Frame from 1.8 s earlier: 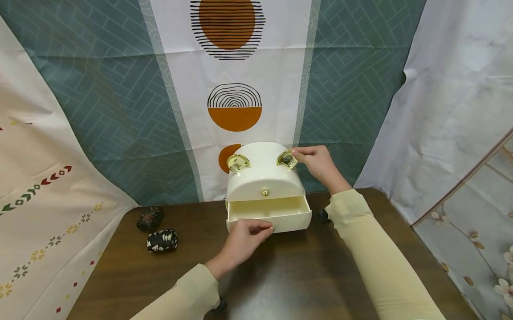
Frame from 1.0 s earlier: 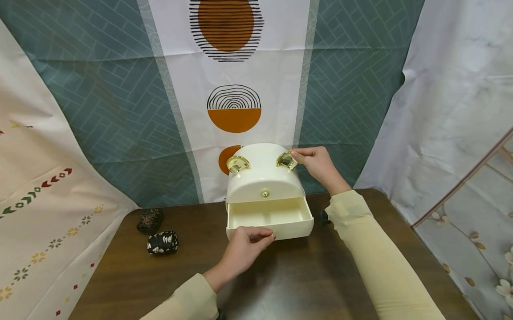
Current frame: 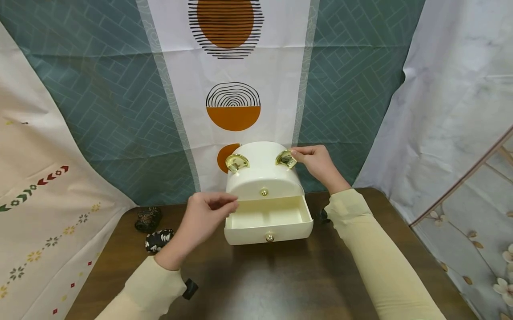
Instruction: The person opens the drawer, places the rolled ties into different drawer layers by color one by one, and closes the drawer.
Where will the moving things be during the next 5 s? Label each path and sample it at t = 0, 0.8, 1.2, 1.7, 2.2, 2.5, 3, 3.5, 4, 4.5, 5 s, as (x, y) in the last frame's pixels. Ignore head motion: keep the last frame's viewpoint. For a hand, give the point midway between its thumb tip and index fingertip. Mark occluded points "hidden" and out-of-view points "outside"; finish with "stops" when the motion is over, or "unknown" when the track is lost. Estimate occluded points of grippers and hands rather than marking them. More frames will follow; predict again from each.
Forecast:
rolled black tie with white flowers: (159, 240) (159, 240) (168, 241) (171, 251) (178, 258) (183, 254) (195, 202) (223, 186) (253, 199) (264, 209) (265, 210)
left hand: (236, 204) (166, 222) (168, 232) (168, 239) (176, 248) (180, 244) (191, 198) (221, 183) (252, 198) (261, 208) (264, 208)

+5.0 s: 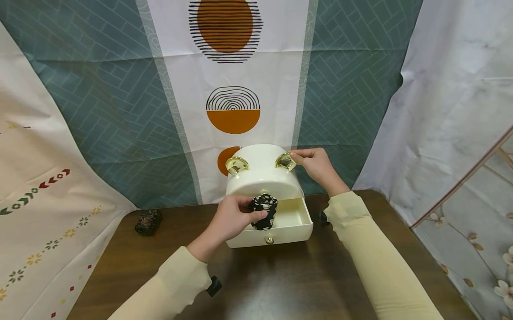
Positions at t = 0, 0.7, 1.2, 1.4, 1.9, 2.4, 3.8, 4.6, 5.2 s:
rolled black tie with white flowers: (264, 212) (275, 212) (276, 213) (275, 213) (274, 215) (273, 215) (261, 213) stops
left hand: (263, 210) (272, 209) (270, 211) (264, 212) (267, 216) (267, 217) (251, 197) (265, 234) (271, 240)

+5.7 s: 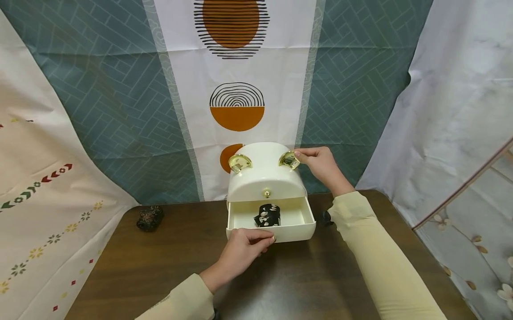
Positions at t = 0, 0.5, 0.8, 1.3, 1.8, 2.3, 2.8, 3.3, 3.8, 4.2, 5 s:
cream rectangular drawer with gold knob: (273, 229) (272, 228) (272, 227) (272, 224) (272, 222) (272, 220) (272, 217) (272, 214) (271, 211) stops
left hand: (273, 239) (272, 239) (272, 238) (272, 234) (272, 232) (271, 231) (270, 227) (270, 223) (269, 221) (269, 218) (268, 214)

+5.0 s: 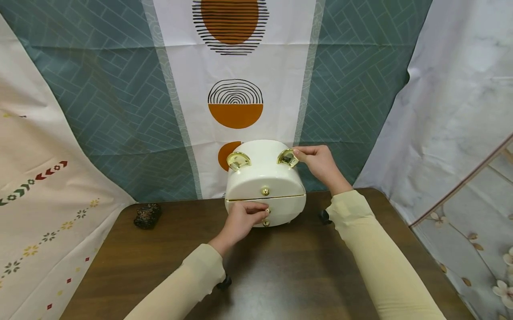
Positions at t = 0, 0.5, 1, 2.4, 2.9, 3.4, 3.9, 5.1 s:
left hand: (266, 212) (265, 211) (265, 210) (264, 221) (266, 223) stops

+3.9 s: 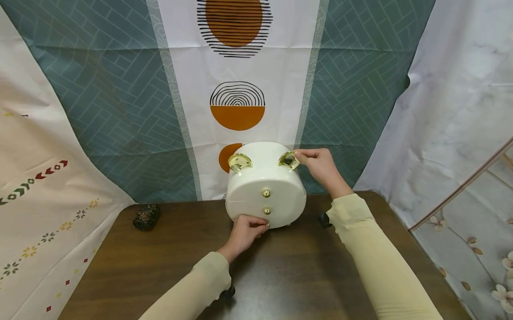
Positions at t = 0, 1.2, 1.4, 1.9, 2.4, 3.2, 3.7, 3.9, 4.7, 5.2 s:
cream curved drawer with gold knob: (270, 223) (271, 223) (271, 223) (270, 224) (270, 228) (270, 233) (269, 236) (269, 235) (270, 231) (270, 239)
left hand: (266, 226) (266, 227) (266, 227) (266, 230) (267, 235) (268, 244) (270, 247) (270, 244) (271, 242) (273, 253)

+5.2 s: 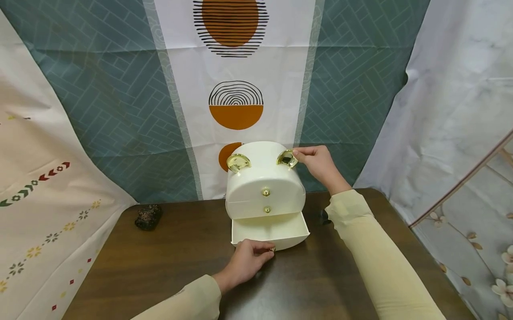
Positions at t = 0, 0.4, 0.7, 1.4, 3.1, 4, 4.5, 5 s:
rolled dark brown patterned tie: (148, 217) (148, 217) (148, 217) (148, 217) (164, 221) (204, 174) (238, 199) (255, 222)
left hand: (273, 251) (275, 257) (240, 210) (146, 184) (160, 224) (197, 175) (231, 199) (253, 223)

